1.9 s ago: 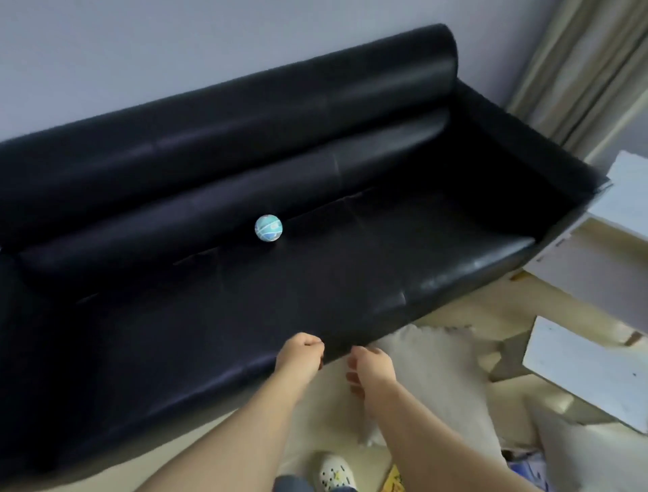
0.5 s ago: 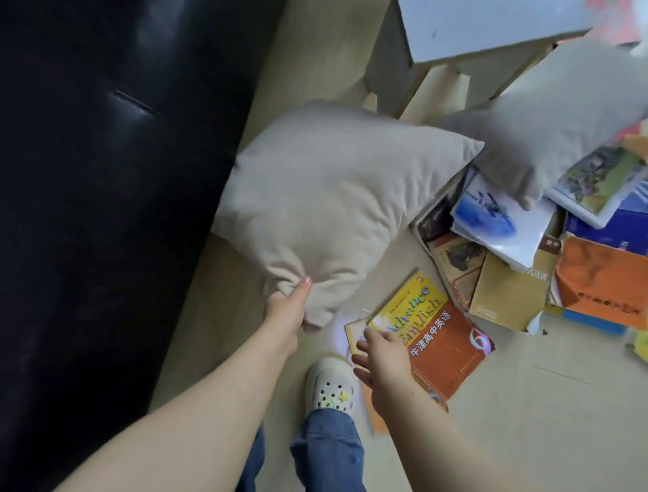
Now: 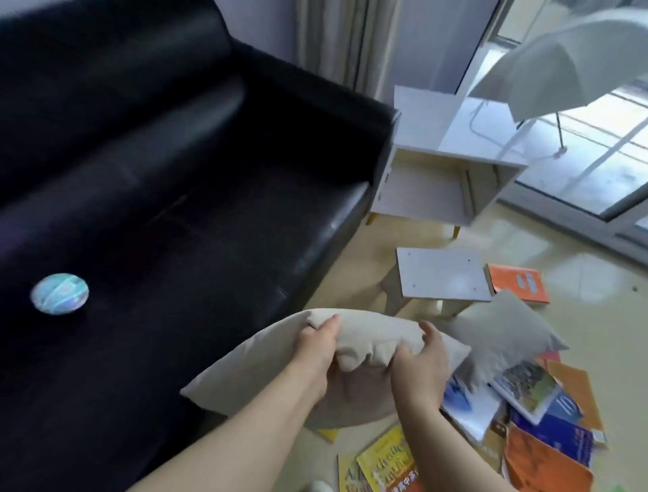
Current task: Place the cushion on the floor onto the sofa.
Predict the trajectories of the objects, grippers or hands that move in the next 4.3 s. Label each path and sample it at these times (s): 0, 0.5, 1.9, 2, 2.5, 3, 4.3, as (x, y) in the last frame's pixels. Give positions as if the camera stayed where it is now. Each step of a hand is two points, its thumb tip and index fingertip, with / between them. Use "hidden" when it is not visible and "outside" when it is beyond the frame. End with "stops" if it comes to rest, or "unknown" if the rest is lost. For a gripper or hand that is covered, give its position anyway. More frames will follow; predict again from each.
large square beige cushion: (329, 367) (83, 275) outside hidden hidden hidden hidden
left hand: (337, 312)/(338, 320) (82, 248)/(69, 270) outside outside outside outside (514, 431)/(526, 438)
right hand: (404, 343)/(418, 317) (165, 252)/(175, 243) outside outside outside outside outside

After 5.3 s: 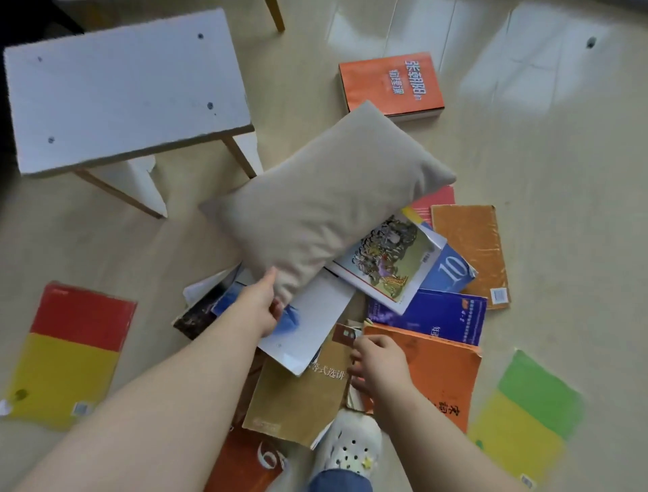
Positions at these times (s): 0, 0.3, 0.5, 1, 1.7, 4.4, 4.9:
small rectangular beige cushion: (329, 198) (323, 192) (279, 175) hidden hidden hidden hidden
left hand: (277, 262)/(281, 280) (297, 263)/(301, 266) (291, 235)/(293, 221) unknown
right hand: (357, 346)/(351, 345) (372, 344)/(364, 343) (366, 319)/(358, 323) unknown

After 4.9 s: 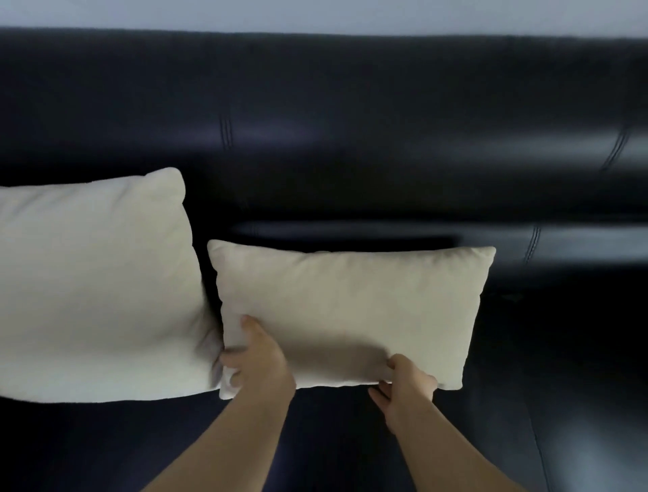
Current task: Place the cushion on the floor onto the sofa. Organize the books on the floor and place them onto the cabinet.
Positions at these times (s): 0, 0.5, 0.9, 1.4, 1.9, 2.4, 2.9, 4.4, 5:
left hand: (242, 318)/(230, 352) (278, 328)/(250, 319) outside unknown
right hand: (385, 361)/(397, 361) (375, 371)/(376, 365) outside unknown

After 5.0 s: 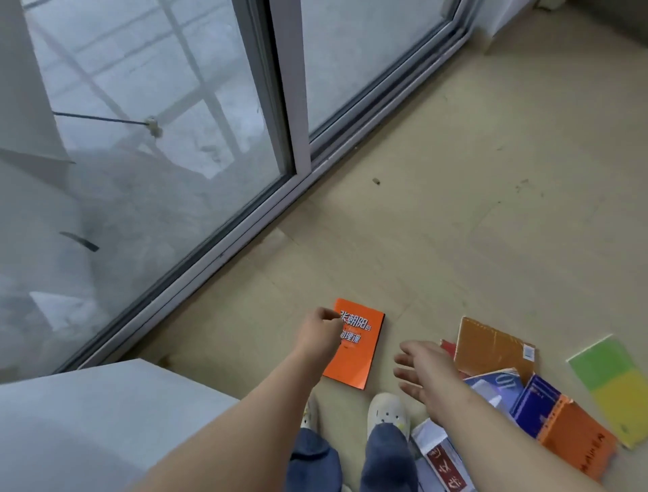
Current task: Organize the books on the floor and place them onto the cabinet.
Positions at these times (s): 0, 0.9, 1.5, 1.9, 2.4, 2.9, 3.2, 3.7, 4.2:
bright orange physics book: (353, 342) (361, 345) (381, 341) stops
illustrated magazine with red title: (446, 456) (446, 456) (446, 456) (487, 447) (481, 447) (492, 436) (493, 395) (409, 343) (389, 337)
left hand: (337, 320)/(343, 316) (349, 351)/(339, 347) (446, 386)/(444, 383) (460, 409)/(459, 396) (467, 423)/(466, 412) (470, 402)/(482, 395) (477, 386)/(464, 382) (389, 352)/(382, 355) (372, 356)/(364, 352)
right hand: (402, 350)/(400, 351) (369, 359)/(373, 357) (480, 418)/(477, 417) (455, 420)/(488, 424) (493, 444)/(515, 465) (487, 413)/(491, 411) (502, 404)/(531, 422) (433, 353)/(431, 350) (402, 353)/(406, 354)

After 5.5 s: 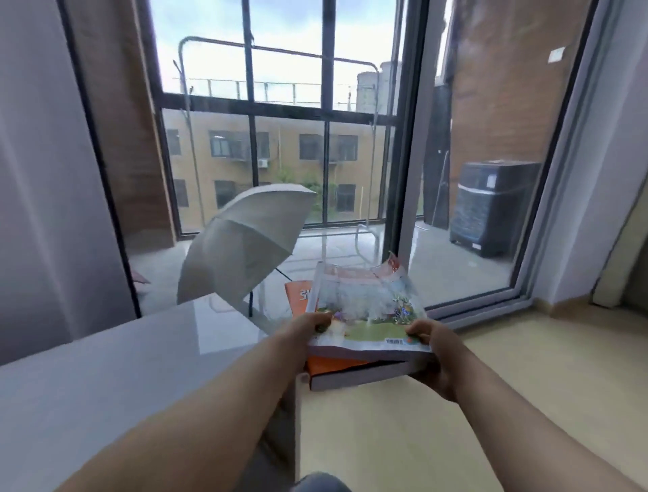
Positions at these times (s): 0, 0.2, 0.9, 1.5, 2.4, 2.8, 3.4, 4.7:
bright orange physics book: (329, 363) (260, 356) (203, 398) (228, 382) (212, 385) stops
illustrated magazine with red title: (364, 309) (280, 296) (209, 327) (210, 325) (229, 336) stops
left hand: (334, 320)/(329, 326) (253, 314)/(250, 316) (180, 344)/(182, 325) (226, 377)/(212, 334) (510, 423)/(509, 416) outside/(562, 487) outside outside
right hand: (403, 336)/(395, 333) (318, 321)/(311, 320) (250, 352)/(256, 334) (252, 362)/(263, 354) (536, 436)/(538, 443) outside outside outside

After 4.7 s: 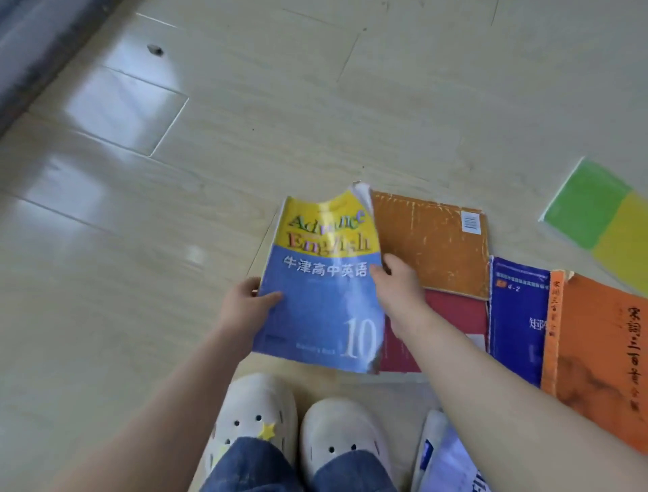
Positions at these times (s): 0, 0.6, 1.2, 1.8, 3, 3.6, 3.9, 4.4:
blue and yellow English textbook: (322, 284) (266, 222) (363, 281) (393, 324) hidden hidden hidden hidden
worn brown book: (430, 243) (420, 243) (417, 346) (314, 369) hidden hidden hidden hidden
left hand: (279, 296)/(277, 291) (226, 260)/(225, 253) (312, 270)/(317, 256) (352, 309)/(333, 266) unknown
right hand: (370, 259)/(363, 260) (349, 269)/(385, 239) (429, 345)/(415, 356) (414, 337)/(409, 343) unknown

